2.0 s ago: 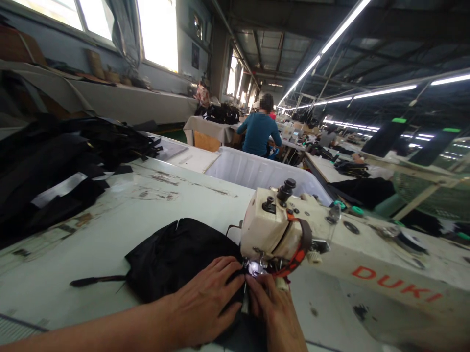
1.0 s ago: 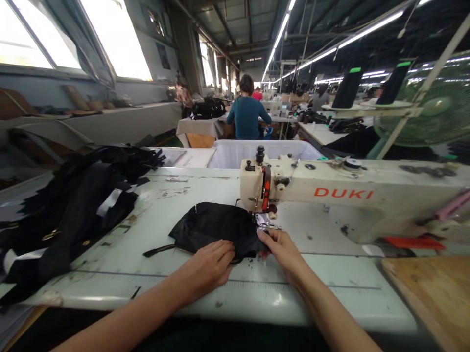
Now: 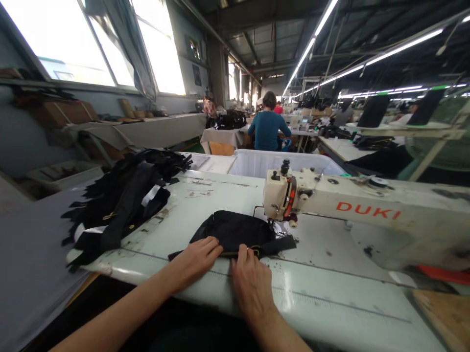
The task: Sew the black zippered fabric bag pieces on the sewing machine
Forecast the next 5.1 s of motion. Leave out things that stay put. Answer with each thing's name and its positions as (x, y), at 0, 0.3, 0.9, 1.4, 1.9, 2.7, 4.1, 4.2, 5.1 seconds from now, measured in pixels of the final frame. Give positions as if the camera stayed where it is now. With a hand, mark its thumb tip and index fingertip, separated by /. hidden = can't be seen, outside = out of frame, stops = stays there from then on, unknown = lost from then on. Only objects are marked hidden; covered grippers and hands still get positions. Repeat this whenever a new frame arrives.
left hand: (210, 254)/(224, 252) (199, 253)/(218, 251) (256, 256)/(262, 250) (257, 246)/(262, 245) (254, 260)/(260, 260) (256, 261)/(259, 263) (259, 267)/(260, 270) (259, 266)/(260, 270) (262, 268)/(267, 264)
right hand: (241, 263)/(238, 253) (255, 264)/(252, 264) (267, 263)/(264, 263) (267, 248)/(264, 241) (268, 259)/(265, 264) (256, 274)/(263, 268) (273, 265)/(267, 261) (273, 264)/(267, 261) (285, 270)/(278, 266)

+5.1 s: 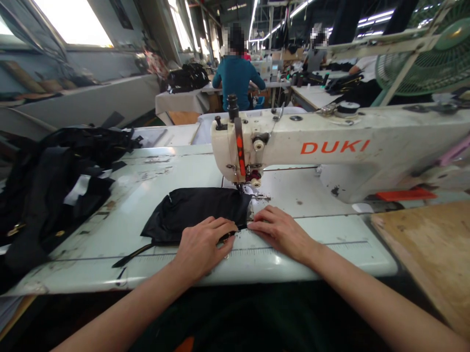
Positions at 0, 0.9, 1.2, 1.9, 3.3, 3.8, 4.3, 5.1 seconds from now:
left hand: (232, 236)/(237, 231) (231, 237)/(241, 229) (230, 238)/(242, 231) (231, 240)/(243, 231) (238, 238)/(246, 226) (236, 236)/(245, 224) (235, 234)/(247, 226) (236, 239)/(249, 227)
right hand: (255, 231)/(248, 230) (246, 208)/(243, 202) (254, 216)/(250, 222) (252, 214)/(252, 222) (251, 215)/(253, 217) (251, 222)/(239, 221) (262, 216)/(239, 210) (248, 216)/(239, 212)

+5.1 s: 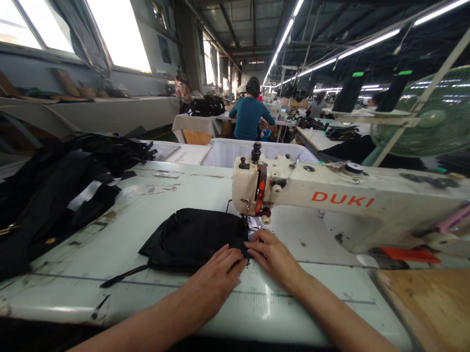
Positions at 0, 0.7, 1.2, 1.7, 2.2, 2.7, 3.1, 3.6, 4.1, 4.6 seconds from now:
black zippered fabric pouch: (197, 239) (196, 239) (195, 238) (195, 240) (195, 236) (195, 231) (196, 227) (197, 224) (198, 221) (198, 216)
left hand: (236, 278)/(251, 265) (237, 277)/(251, 268) (237, 279)/(250, 273) (243, 283)/(249, 270) (240, 279)/(248, 265) (233, 273)/(245, 259) (230, 268)/(244, 252) (232, 263)/(244, 246) (238, 259)/(246, 242) (238, 244)/(247, 236)
right hand: (251, 251)/(243, 245) (243, 246)/(248, 242) (242, 246)/(248, 241) (261, 260)/(242, 250) (258, 258)/(241, 246) (251, 250)/(242, 242) (259, 251)/(243, 240) (260, 248)/(244, 236) (261, 246)/(247, 234) (266, 244)/(251, 231)

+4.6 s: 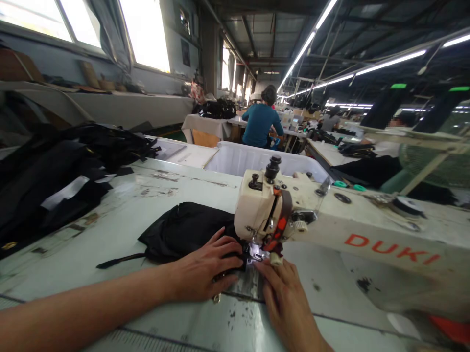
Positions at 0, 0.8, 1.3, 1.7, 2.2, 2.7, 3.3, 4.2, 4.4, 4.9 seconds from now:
black zippered fabric pouch: (191, 235) (194, 235) (196, 231) (199, 226) (201, 222) (200, 222) (200, 222) (196, 225) stops
left hand: (236, 279)/(248, 268) (235, 280)/(248, 275) (238, 265)/(244, 269) (238, 256)/(238, 261) (240, 255)/(242, 254) (238, 256)/(242, 254) (239, 257)/(243, 257) (239, 260)/(243, 261) (239, 258)/(243, 259) (242, 261)/(244, 251)
right hand: (271, 283)/(254, 262) (269, 283)/(246, 261) (269, 283)/(248, 261) (268, 280)/(252, 261) (262, 278)/(254, 260) (280, 257)/(273, 247) (279, 253)/(272, 247) (279, 251)/(271, 252) (275, 255)/(272, 254) (274, 256)/(271, 253)

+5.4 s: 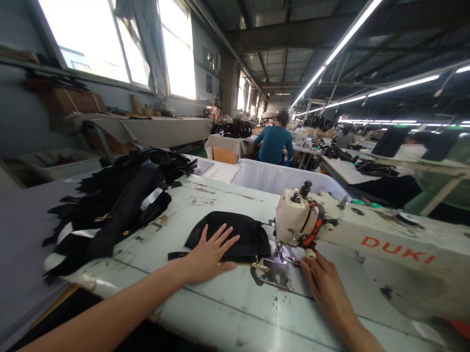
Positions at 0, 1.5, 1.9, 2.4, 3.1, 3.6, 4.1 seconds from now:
black zippered fabric pouch: (229, 238) (204, 310) (225, 343) outside outside outside hidden
left hand: (236, 264)/(240, 238) (174, 338)/(177, 322) (208, 303)/(214, 266) (222, 305)/(221, 323) outside outside unknown
right hand: (303, 266)/(300, 264) (243, 276)/(245, 277) (248, 290)/(242, 276) (259, 351)/(248, 305) outside outside unknown

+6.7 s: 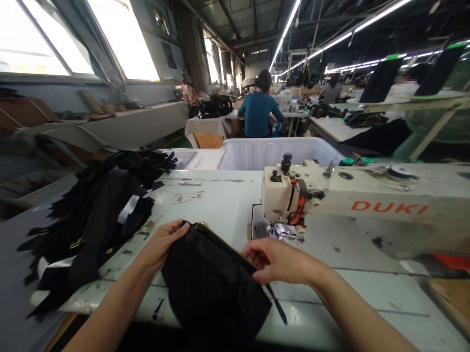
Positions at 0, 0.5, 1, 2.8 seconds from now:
black zippered fabric pouch: (215, 284) (202, 271) (214, 260) hidden
left hand: (194, 228)/(194, 229) (188, 217)/(192, 218) (207, 235)/(209, 231) unknown
right hand: (259, 285)/(242, 270) (245, 281)/(246, 278) (243, 251)/(240, 237) unknown

